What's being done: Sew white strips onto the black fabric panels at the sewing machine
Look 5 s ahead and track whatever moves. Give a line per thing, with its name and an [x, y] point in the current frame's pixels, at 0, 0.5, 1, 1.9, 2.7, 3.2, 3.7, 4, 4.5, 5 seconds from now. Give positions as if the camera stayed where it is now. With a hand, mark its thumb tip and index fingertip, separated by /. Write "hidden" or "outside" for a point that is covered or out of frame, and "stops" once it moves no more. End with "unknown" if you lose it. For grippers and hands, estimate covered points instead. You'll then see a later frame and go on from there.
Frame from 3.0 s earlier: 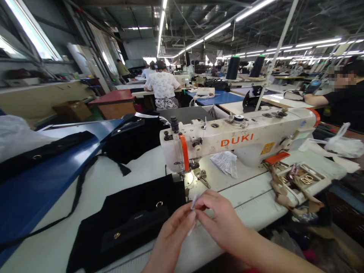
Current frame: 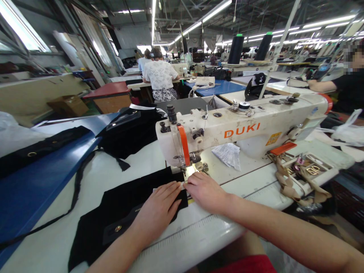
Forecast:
black fabric panel with gold hardware: [129, 213] [137, 202] [137, 201] [139, 197] [111, 230] [92, 92] [124, 125] stops
white label strip: [172, 189] [174, 179] [174, 178] [173, 175] [158, 199] [107, 75] [142, 108] stops
left hand: [179, 199]/[183, 188] [184, 190]/[186, 178] [183, 189]/[186, 177] [183, 186]/[185, 174] [141, 249]/[142, 213] [86, 101]/[89, 95] [105, 154]/[101, 137] outside unknown
right hand: [188, 191]/[188, 191] [190, 182]/[190, 183] [189, 181]/[188, 181] [189, 181]/[188, 181] [191, 188]/[188, 190] [189, 190]/[187, 195] [190, 193]/[184, 197] [189, 197]/[184, 200] [190, 196]/[184, 199] [189, 194]/[185, 198]

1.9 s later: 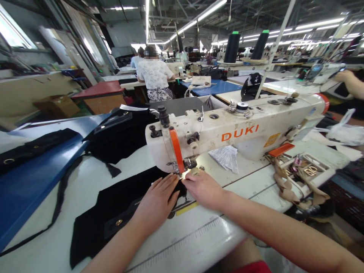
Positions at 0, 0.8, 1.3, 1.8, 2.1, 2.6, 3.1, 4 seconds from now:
black fabric panel with gold hardware: [129, 209] [92, 254] [71, 92] [112, 127] stops
black fabric panel with gold hardware: hidden hidden hidden hidden hidden hidden outside [117, 241]
white label strip: [168, 181] [150, 210] [90, 73] [134, 109] stops
left hand: [178, 193]/[181, 179] [132, 268]/[132, 227] [67, 103]/[71, 96] [92, 160]/[87, 142] outside unknown
right hand: [185, 187]/[184, 186] [187, 195]/[183, 197] [184, 198]/[183, 202] [186, 201]/[179, 205] [185, 206]/[179, 208] [186, 205]/[180, 207] [185, 201]/[181, 206] [181, 236]/[171, 226]

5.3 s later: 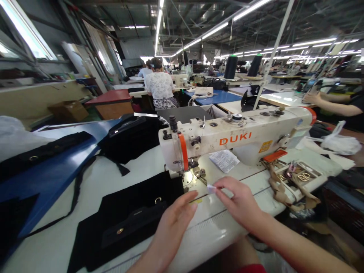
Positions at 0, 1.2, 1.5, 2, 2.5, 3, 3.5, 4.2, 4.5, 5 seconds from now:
black fabric panel with gold hardware: [128, 218] [127, 223] [126, 220] [129, 217] [132, 216] [131, 216] [131, 215] [136, 208] [132, 221] [136, 211]
white label strip: [211, 189] [169, 198] [174, 195] [173, 191] [175, 190] [174, 190] [170, 192] [170, 187] [169, 197] [170, 190]
left hand: [194, 205]/[196, 195] [160, 198]/[162, 192] [173, 201]/[179, 196] [175, 194]/[180, 194] [175, 195]/[182, 193] [175, 195]/[182, 193] [175, 200]/[181, 192] [180, 198]/[183, 187] [180, 210]/[183, 196] [181, 201]/[184, 190]
right hand: [216, 187]/[214, 190] [175, 197]/[181, 203] [176, 194]/[177, 200] [188, 208]/[184, 206] [187, 206]/[183, 204] [188, 207]/[184, 206] [187, 194]/[186, 195] [187, 189]/[187, 190] [186, 191]/[185, 192] [187, 186]/[186, 187]

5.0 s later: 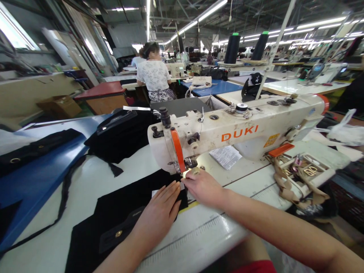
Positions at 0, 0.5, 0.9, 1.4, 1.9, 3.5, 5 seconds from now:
black fabric panel with gold hardware: [128, 219] [130, 212] [132, 208] [132, 208] [133, 204] [125, 125] [166, 105]
white label strip: [168, 190] [168, 186] [168, 183] [168, 183] [167, 179] hidden hidden
stack of black panels with white labels: [118, 135] [118, 135] [118, 135] [118, 135] [118, 135] [129, 134] [167, 110]
left hand: [180, 203]/[183, 189] [179, 196]/[183, 183] [179, 194]/[183, 182] [179, 194]/[183, 181] [180, 185]/[181, 176] [126, 139]/[109, 123] [168, 118]/[161, 102]
right hand: [186, 186]/[186, 187] [186, 186]/[185, 186] [186, 186]/[186, 187] [186, 187]/[187, 188] [187, 185]/[188, 187] [186, 198]/[183, 205] unknown

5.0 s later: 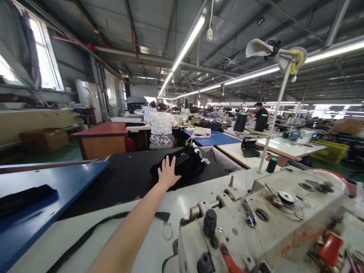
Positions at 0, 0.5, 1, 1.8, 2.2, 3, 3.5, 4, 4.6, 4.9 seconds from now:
white label strip: hidden hidden hidden hidden hidden hidden [257, 253] [255, 240] outside outside
left hand: [179, 176]/[174, 158] [154, 221]/[154, 196] unknown

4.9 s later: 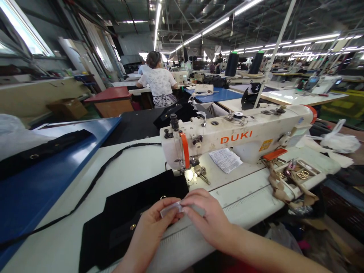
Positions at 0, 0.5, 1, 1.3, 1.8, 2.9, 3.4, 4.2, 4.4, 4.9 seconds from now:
black fabric panel with gold hardware: [135, 216] [135, 216] [137, 215] [137, 212] [137, 213] [138, 212] [140, 205] [141, 204] [140, 202] [142, 200]
white label strip: [172, 209] [174, 197] [177, 188] [181, 188] [181, 189] [174, 190] [174, 183] [174, 182] stops
left hand: [179, 207]/[181, 203] [172, 200]/[173, 190] [175, 190]/[180, 188] [179, 192]/[183, 192] [180, 192]/[185, 192] [184, 202]/[187, 189] [182, 196]/[185, 183] [183, 195]/[187, 181] [182, 193]/[186, 180] [183, 192]/[186, 179]
right hand: [187, 204]/[181, 203] [181, 193]/[184, 190] [193, 187]/[187, 185] [191, 204]/[186, 201] [191, 203]/[186, 200] [191, 191]/[188, 191] [189, 185]/[188, 185] stops

